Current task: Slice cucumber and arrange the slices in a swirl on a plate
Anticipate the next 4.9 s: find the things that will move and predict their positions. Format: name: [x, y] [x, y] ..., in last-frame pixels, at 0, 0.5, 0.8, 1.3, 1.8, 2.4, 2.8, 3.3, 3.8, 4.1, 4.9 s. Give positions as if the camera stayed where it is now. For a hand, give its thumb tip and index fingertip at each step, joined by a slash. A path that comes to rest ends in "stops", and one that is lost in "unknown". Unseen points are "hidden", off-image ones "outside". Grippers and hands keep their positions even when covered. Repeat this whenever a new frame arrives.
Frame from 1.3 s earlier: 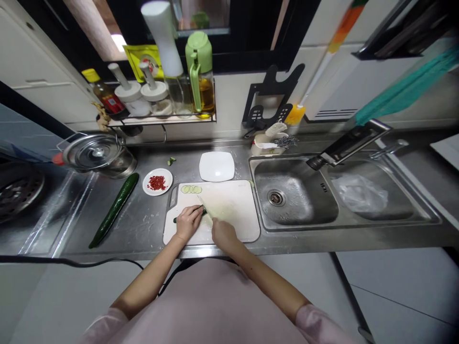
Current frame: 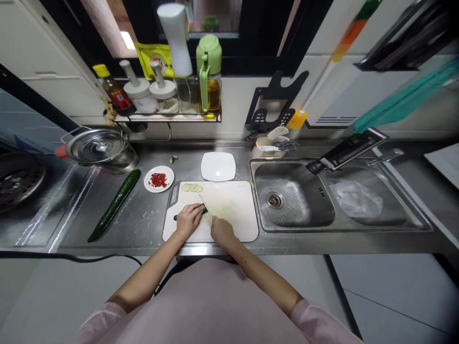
kitchen knife with black handle: [208, 211] [215, 209] [220, 210] [225, 217] [238, 210] [238, 211] [237, 211] [235, 207] [229, 206] [229, 209] [212, 213]
thin cucumber slice: hidden [211, 202] [211, 201] [214, 206] [213, 197] [203, 189] stops
left hand: [201, 211]/[205, 207] [199, 210]/[201, 207] [201, 204]/[202, 195] [213, 205]/[214, 205] [211, 196]/[212, 197] [200, 186]/[201, 186] [198, 186]/[200, 185] [192, 182]/[194, 181] [196, 208]/[198, 205] [200, 213]/[202, 206] [200, 215]/[203, 209]
right hand: [216, 224]/[213, 223] [223, 224]/[224, 211] [226, 225]/[226, 209] [230, 229]/[231, 214] [244, 225]/[246, 213] [243, 224]/[246, 213] [242, 225]/[245, 214] [241, 221]/[241, 214] [234, 218]/[235, 214] [235, 222]/[235, 219] [221, 226]/[222, 225]

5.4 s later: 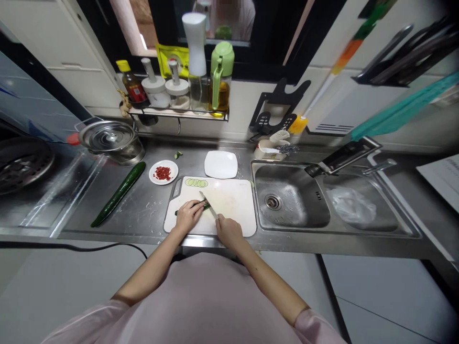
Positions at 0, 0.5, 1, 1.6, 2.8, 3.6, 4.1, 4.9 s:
kitchen knife with black handle: [211, 207] [210, 206] [210, 210] [209, 208] [211, 205] [222, 210] [225, 215] [231, 211]
thin cucumber slice: hidden hidden hidden hidden hidden [213, 200] [217, 202] [210, 185]
left hand: [202, 208]/[205, 203] [202, 208]/[205, 204] [202, 208]/[205, 204] [202, 208]/[205, 205] [202, 207]/[204, 203] [209, 199]/[210, 192] [213, 199]/[215, 197] [205, 182]/[207, 181]
right hand: [218, 220]/[218, 220] [217, 219]/[217, 220] [218, 221]/[217, 221] [217, 220]/[216, 220] [217, 217]/[218, 217] [226, 223]/[227, 208] [231, 226]/[231, 213] [236, 223]/[240, 213]

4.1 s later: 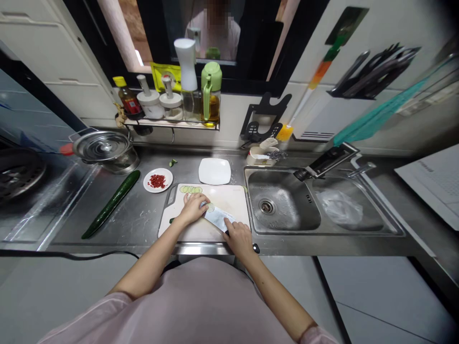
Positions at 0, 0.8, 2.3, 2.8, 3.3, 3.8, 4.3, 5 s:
kitchen knife with black handle: [219, 220] [225, 216] [209, 212] [205, 214] stops
thin cucumber slice: [211, 207] [204, 191] stops
left hand: [207, 205]/[209, 203] [200, 189]/[201, 187] [196, 214]/[199, 210] stops
right hand: [225, 231]/[225, 218] [231, 228]/[233, 217] [217, 225]/[217, 225] [214, 228]/[213, 228] [213, 228]/[212, 227] stops

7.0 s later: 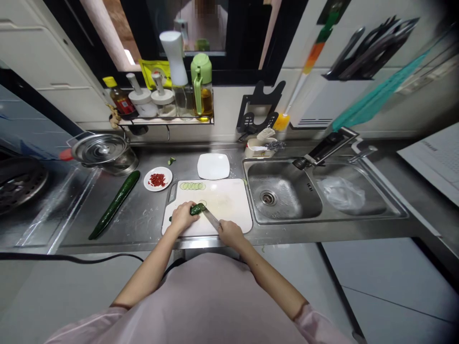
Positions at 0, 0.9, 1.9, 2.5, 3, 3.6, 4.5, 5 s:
kitchen knife with black handle: [213, 221] [227, 214] [230, 211] [233, 212] [232, 212] [226, 210] [210, 211] [208, 214]
thin cucumber slice: [203, 204] [204, 203] [208, 198] [207, 186] stops
left hand: [198, 215]/[196, 206] [202, 202]/[207, 198] [205, 196]/[208, 195] [204, 183]/[207, 184] [204, 182]/[206, 180] [191, 195]/[193, 195] [197, 209]/[199, 205] [198, 212]/[200, 209]
right hand: [220, 225]/[220, 228] [235, 223]/[234, 226] [237, 221]/[236, 225] [240, 222]/[239, 225] [239, 222]/[237, 225] [233, 219]/[232, 221] [218, 222]/[218, 223] [217, 225]/[217, 226]

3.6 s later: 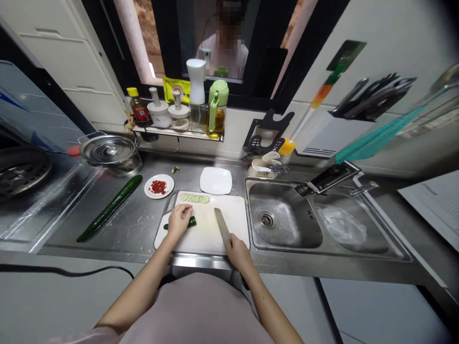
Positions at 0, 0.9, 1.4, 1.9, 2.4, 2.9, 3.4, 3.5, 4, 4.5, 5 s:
kitchen knife with black handle: [223, 228] [207, 228] [205, 230] [204, 230] [203, 230] [201, 230] [203, 232] [201, 231] [202, 231] [201, 231] [207, 224]
left hand: [190, 208]/[191, 207] [194, 224]/[196, 219] [195, 227]/[197, 223] stops
right hand: [229, 240]/[228, 241] [213, 241]/[213, 241] [212, 244]/[212, 245] [212, 245]/[211, 245] [210, 247]/[209, 247] [210, 247]/[208, 247] [209, 248]/[208, 248] [209, 247]/[207, 247] [209, 247]/[207, 247] [208, 246]/[206, 246] [216, 237]/[215, 236]

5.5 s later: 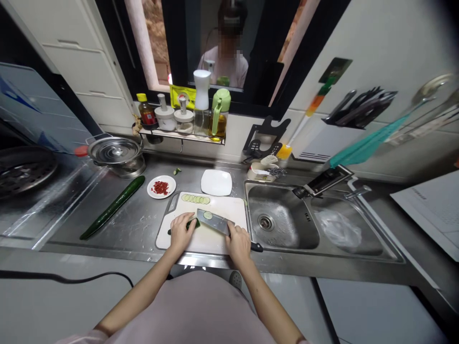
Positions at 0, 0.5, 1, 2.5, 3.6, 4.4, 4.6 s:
kitchen knife with black handle: [217, 223] [226, 233] [229, 236] [221, 223] stops
short cut cucumber piece: [184, 227] [183, 229] [183, 229] [185, 228] [163, 209] [161, 206] [161, 206]
thin cucumber slice: [208, 215] [212, 223] [212, 210] [210, 200] stops
left hand: [194, 220]/[196, 213] [213, 224]/[214, 219] [210, 208]/[211, 208] [190, 231]/[192, 220] [166, 211]/[168, 200] stops
right hand: [229, 235]/[229, 222] [235, 242]/[234, 228] [242, 248]/[241, 235] [230, 233]/[232, 226] [230, 237]/[233, 231] stops

